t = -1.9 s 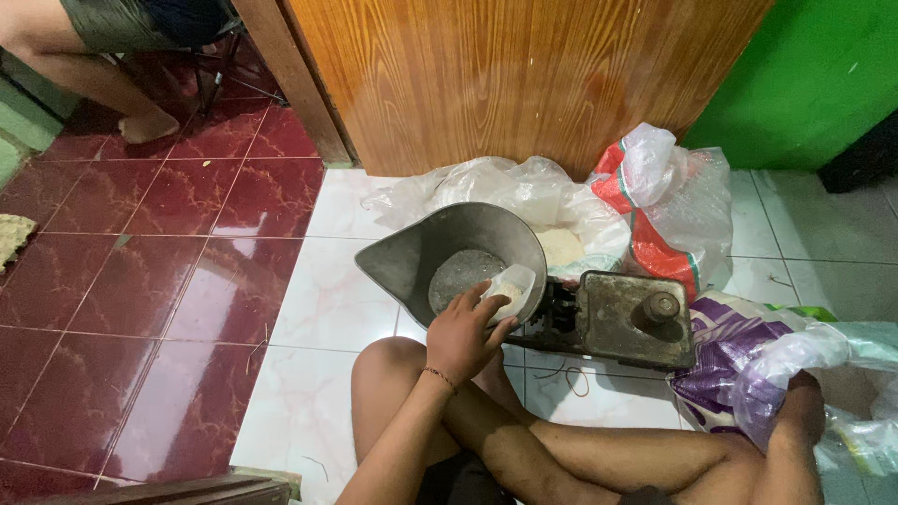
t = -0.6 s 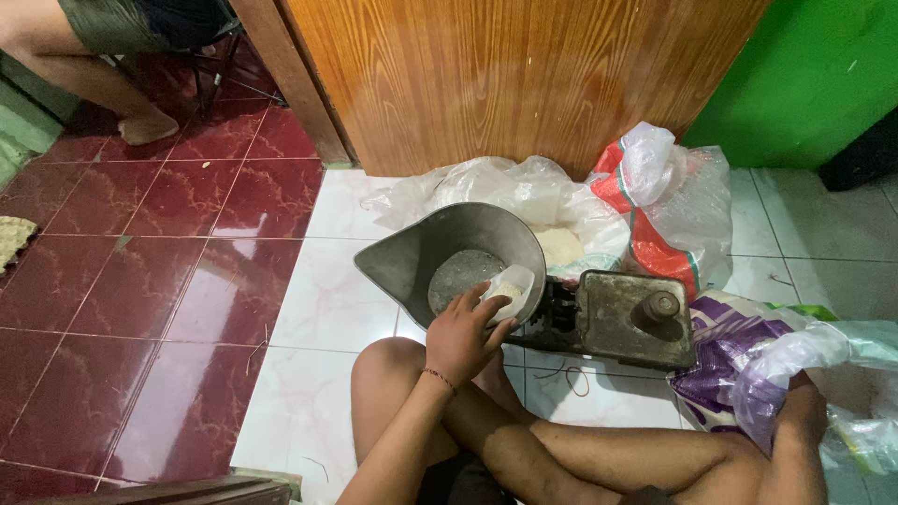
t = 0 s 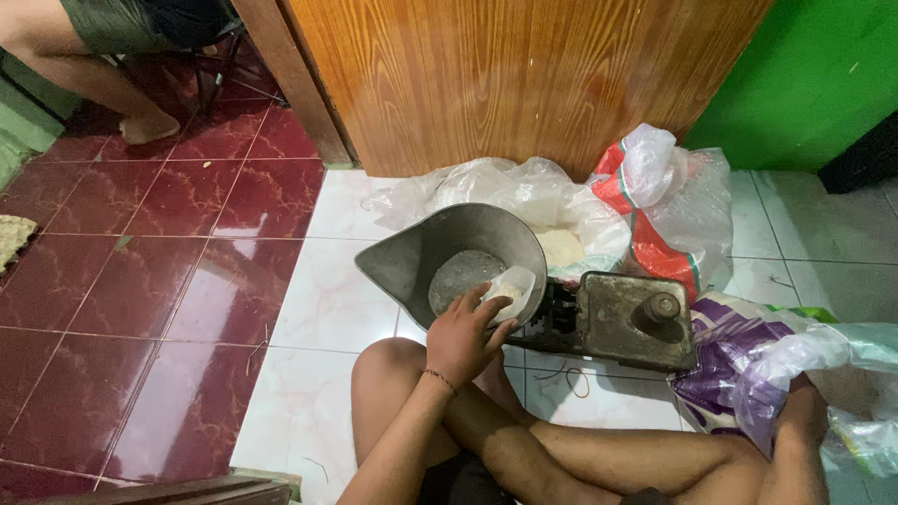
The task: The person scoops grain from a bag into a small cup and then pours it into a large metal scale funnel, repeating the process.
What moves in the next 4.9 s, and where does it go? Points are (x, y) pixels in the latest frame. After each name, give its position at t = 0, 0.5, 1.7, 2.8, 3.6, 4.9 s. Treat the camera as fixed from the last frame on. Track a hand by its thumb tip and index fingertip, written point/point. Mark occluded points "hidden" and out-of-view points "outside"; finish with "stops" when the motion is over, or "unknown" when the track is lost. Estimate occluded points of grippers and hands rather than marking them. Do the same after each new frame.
metal scoop cup: hidden hidden (812, 388) (576, 257) (551, 256) (544, 251)
left hand: (512, 321)/(507, 301) (513, 323)/(507, 302) (513, 320)/(509, 292) (513, 317)/(492, 273) stops
right hand: (791, 382)/(790, 374) (790, 381)/(789, 373) (830, 375)/(844, 372) (586, 281)/(618, 250) (543, 283)/(582, 245) (537, 289)/(575, 250)

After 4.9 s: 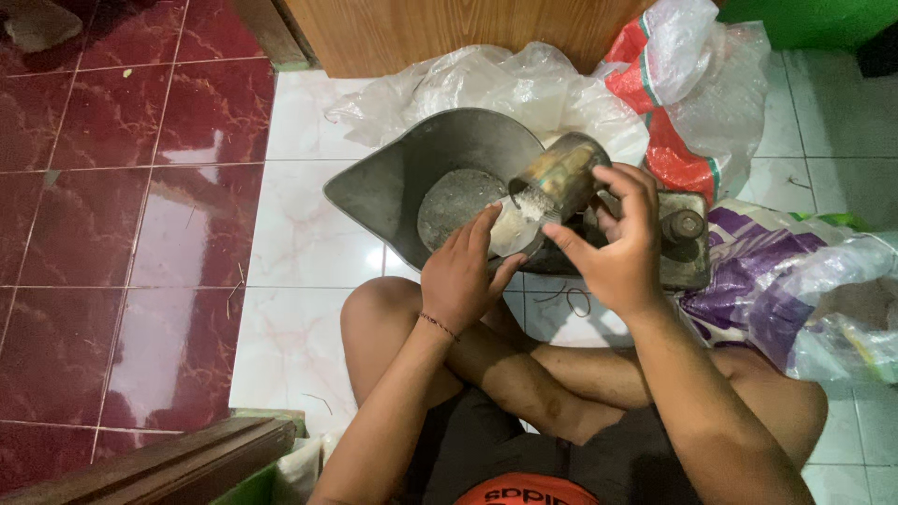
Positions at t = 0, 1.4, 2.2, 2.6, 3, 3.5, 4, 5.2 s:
metal scoop cup: (558, 177) (837, 308) (802, 286) (808, 294) (813, 291) (809, 295) (816, 294) (835, 307)
left hand: (522, 257)/(495, 204) (513, 254)/(512, 250) (531, 262)/(511, 240) (528, 262)/(510, 241) (527, 262)/(509, 241) (527, 262)/(508, 240) (530, 264)/(517, 217) (505, 258)/(499, 244)
right hand: (548, 225)/(598, 175) (825, 303)/(862, 304) (791, 300)/(789, 292) (797, 296)/(804, 284) (794, 291)/(806, 282) (793, 292)/(803, 281) (802, 290)/(811, 282) (861, 314)/(884, 319)

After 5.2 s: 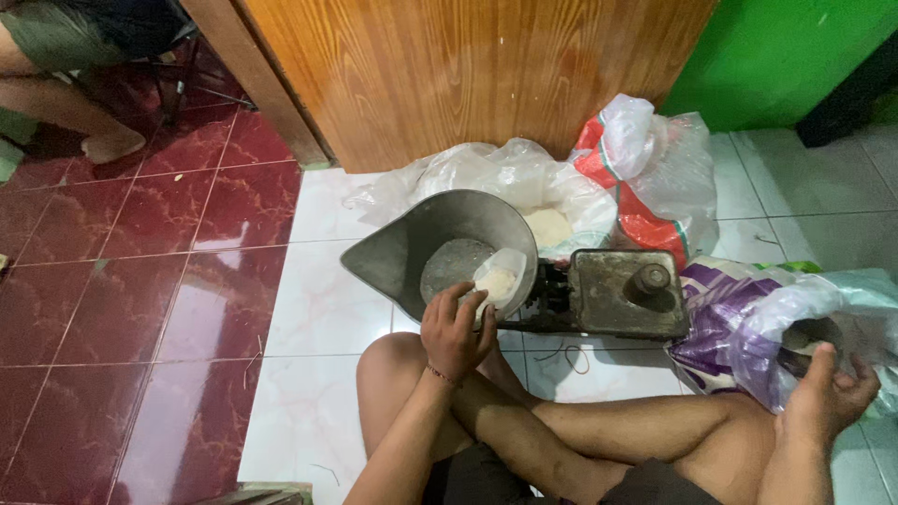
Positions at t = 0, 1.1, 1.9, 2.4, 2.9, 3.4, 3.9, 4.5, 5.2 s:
metal scoop cup: (810, 345) (811, 345) (812, 345) (848, 365) (615, 257) (551, 239) (526, 236) stops
left hand: (490, 303)/(485, 292) (494, 308)/(494, 291) (493, 309)/(494, 290) (484, 297)/(478, 276) (505, 284)/(482, 267) (490, 263)/(481, 267) stops
right hand: (833, 349)/(856, 354) (829, 349)/(849, 350) (828, 349)/(844, 352) (881, 379)/(881, 378) (639, 265)/(665, 247) (548, 258)/(594, 224) (512, 271)/(550, 232) (513, 274)/(542, 236) (513, 275)/(549, 234)

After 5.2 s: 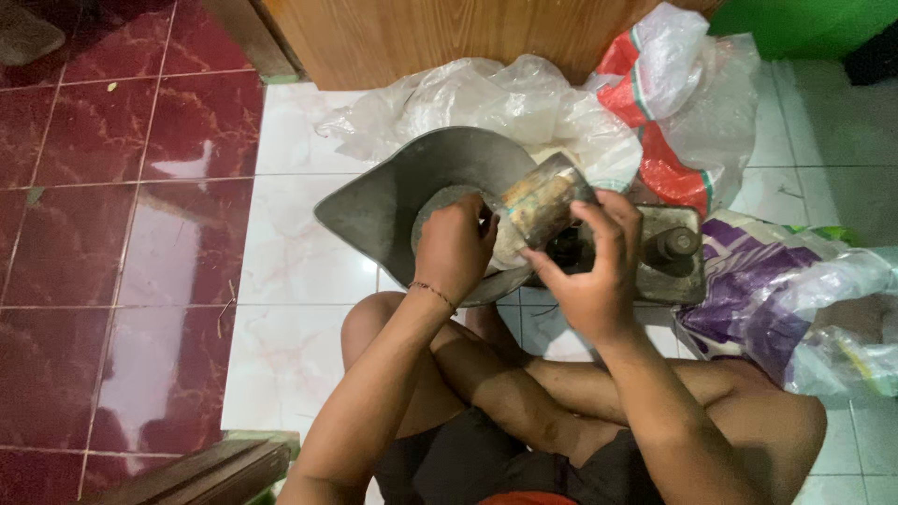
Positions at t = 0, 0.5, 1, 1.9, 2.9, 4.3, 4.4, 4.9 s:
metal scoop cup: (547, 201) (615, 217) (853, 334) (842, 334) (844, 336) (837, 322) (827, 318) (819, 302)
small clear plastic bag of grain: (508, 247) (510, 240) (503, 237) (494, 264) (494, 264) (502, 249) (498, 247) (492, 245)
left hand: (491, 221)/(484, 223) (497, 233)/(483, 219) (499, 252)/(484, 223) (490, 285)/(478, 211) (501, 327)/(513, 246) (458, 279)/(488, 252) (456, 283)/(493, 259) (467, 282)/(493, 259)
right hand: (526, 248)/(580, 204) (621, 246)/(669, 208) outside/(874, 361) (881, 372)/(897, 364) (879, 378)/(867, 367) (867, 317)/(877, 324) (851, 302)/(858, 303) (784, 290)/(793, 286)

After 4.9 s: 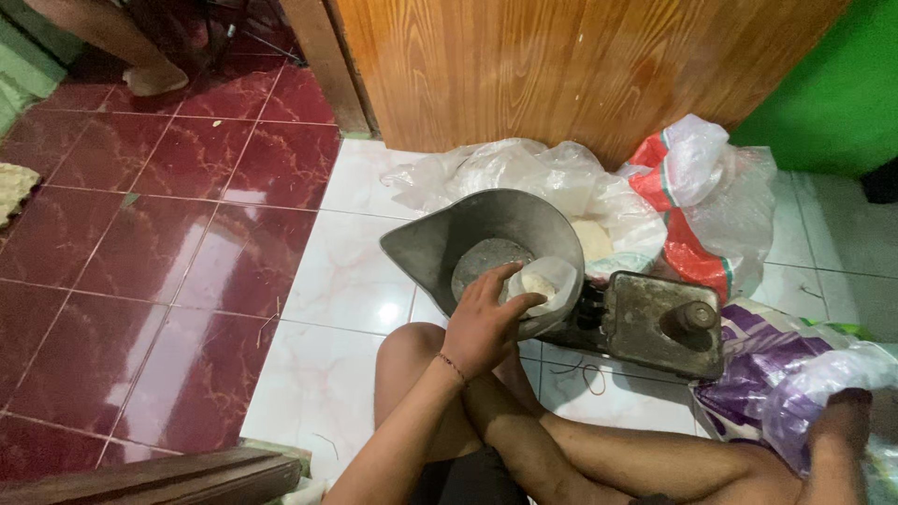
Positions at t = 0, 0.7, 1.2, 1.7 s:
metal scoop cup: (847, 404) (854, 420) (894, 409) (613, 259)
left hand: (511, 320)/(538, 300) (517, 319)/(531, 302) (524, 318)/(534, 311) (530, 315)/(537, 313)
right hand: (811, 388)/(821, 385) (859, 397)/(862, 388) outside (599, 288)/(663, 255)

